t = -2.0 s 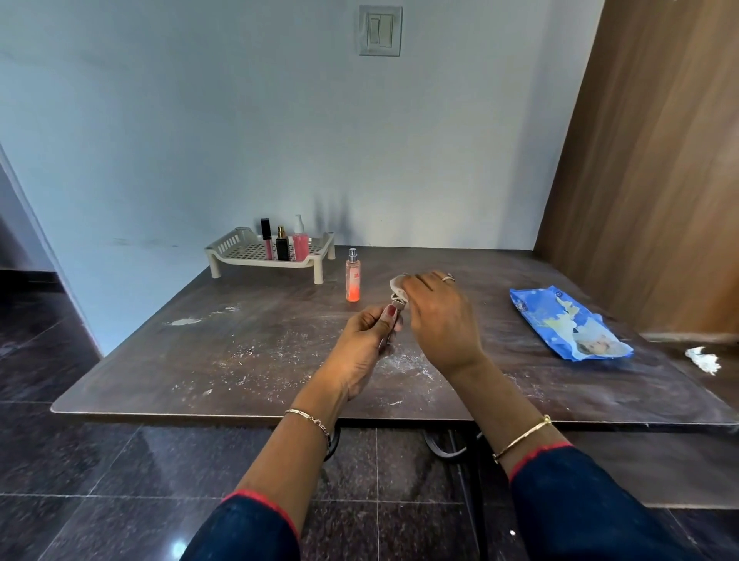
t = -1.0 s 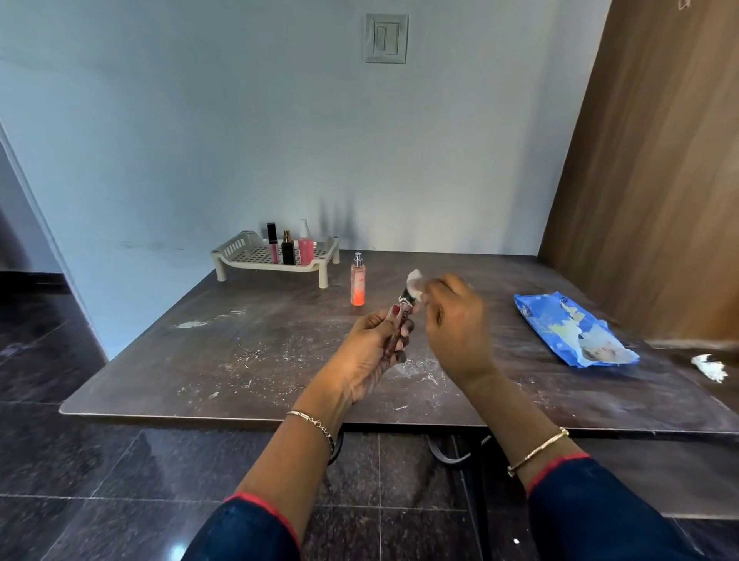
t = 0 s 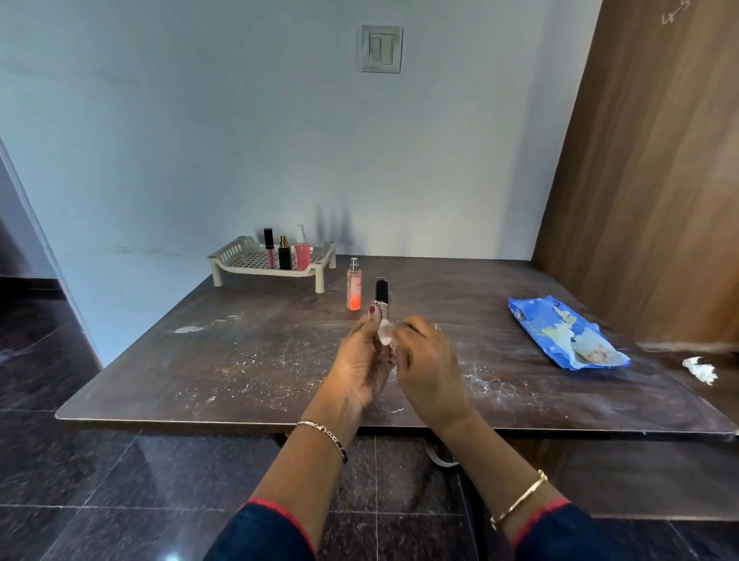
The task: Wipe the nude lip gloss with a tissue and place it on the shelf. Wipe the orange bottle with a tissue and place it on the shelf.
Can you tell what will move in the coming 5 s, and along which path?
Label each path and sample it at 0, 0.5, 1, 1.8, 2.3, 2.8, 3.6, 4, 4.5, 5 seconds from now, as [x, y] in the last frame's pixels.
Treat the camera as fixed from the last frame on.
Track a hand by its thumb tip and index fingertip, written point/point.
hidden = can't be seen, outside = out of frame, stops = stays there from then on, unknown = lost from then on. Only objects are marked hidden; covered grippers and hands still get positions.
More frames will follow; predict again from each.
nude lip gloss with black cap: [382, 312] [350, 303] [242, 250] [249, 244] [251, 247] stops
orange spray bottle: [353, 286] [353, 286] [353, 286] [353, 286] [353, 286] [353, 286] [353, 287] [403, 307] [462, 351] [461, 356]
white tissue: [386, 331] [362, 312] [307, 311] [296, 300] [293, 304] [304, 301] [379, 310] [431, 306] [489, 359] [470, 335]
left hand: [385, 318]/[388, 309] [353, 298]/[367, 291] [246, 240]/[243, 239] [249, 237]/[242, 238] [253, 243]/[244, 241] [251, 249]/[233, 240] [356, 261]/[358, 260] [405, 273]/[402, 271] [473, 329]/[466, 328] [474, 326]/[465, 323]
right hand: [397, 335]/[386, 334] [370, 318]/[358, 305] [311, 313]/[302, 305] [300, 301]/[290, 297] [294, 303]/[286, 299] [308, 301]/[298, 297] [388, 310]/[377, 303] [438, 306]/[434, 299] [489, 363]/[495, 354] [477, 355]/[465, 346]

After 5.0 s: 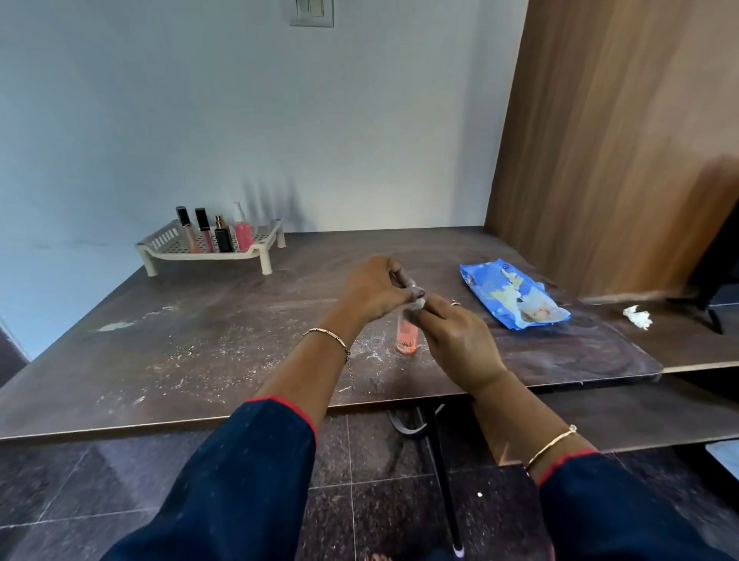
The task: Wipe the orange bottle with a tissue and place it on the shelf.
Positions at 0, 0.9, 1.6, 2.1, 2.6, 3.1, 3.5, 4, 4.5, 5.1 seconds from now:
white tissue: [415, 304] [411, 343] [406, 308] [407, 341] [397, 326] [400, 332] [409, 309] [403, 349] [395, 350] [418, 299]
right hand: [423, 324]/[410, 316] [424, 353]/[417, 347] [416, 323]/[408, 312] [426, 347]/[413, 343] [412, 337]/[403, 335] [416, 340]/[407, 338] [417, 317]/[410, 310] [422, 355]/[415, 355] [414, 358]/[408, 357] [421, 314]/[417, 310]

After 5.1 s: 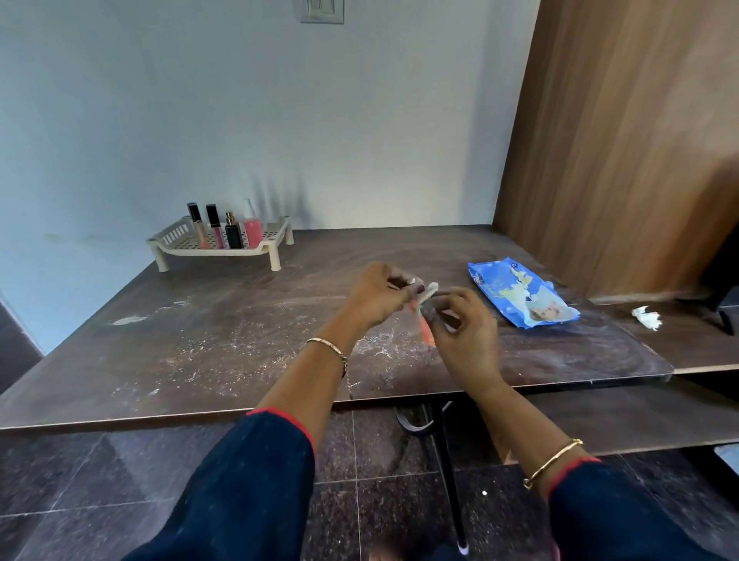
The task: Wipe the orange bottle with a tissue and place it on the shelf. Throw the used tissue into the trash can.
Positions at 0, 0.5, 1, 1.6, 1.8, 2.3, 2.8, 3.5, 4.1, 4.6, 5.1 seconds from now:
orange spray bottle: [421, 316] [413, 308] [377, 290] [215, 250] [164, 222] [178, 223] [182, 227] [184, 228] [184, 228] hidden hidden
white tissue: [428, 296] [421, 286] [400, 319] [272, 279] [264, 261] [282, 261] [276, 264] [299, 246] [571, 359] outside [653, 552]
left hand: [422, 289]/[420, 289] [391, 288]/[396, 272] [352, 266]/[357, 250] [192, 225]/[190, 212] [143, 192]/[141, 184] [167, 199]/[165, 193] [176, 205]/[169, 196] [232, 207]/[224, 193] [544, 363]/[551, 352] [696, 499]/[690, 489] [635, 461]/[631, 451]
right hand: [431, 311]/[427, 307] [420, 293]/[413, 289] [403, 306]/[393, 307] [252, 269]/[267, 275] [247, 252]/[260, 253] [272, 259]/[274, 255] [269, 263]/[270, 257] [290, 244]/[300, 235] [568, 354]/[575, 356] outside [732, 530]/[716, 513]

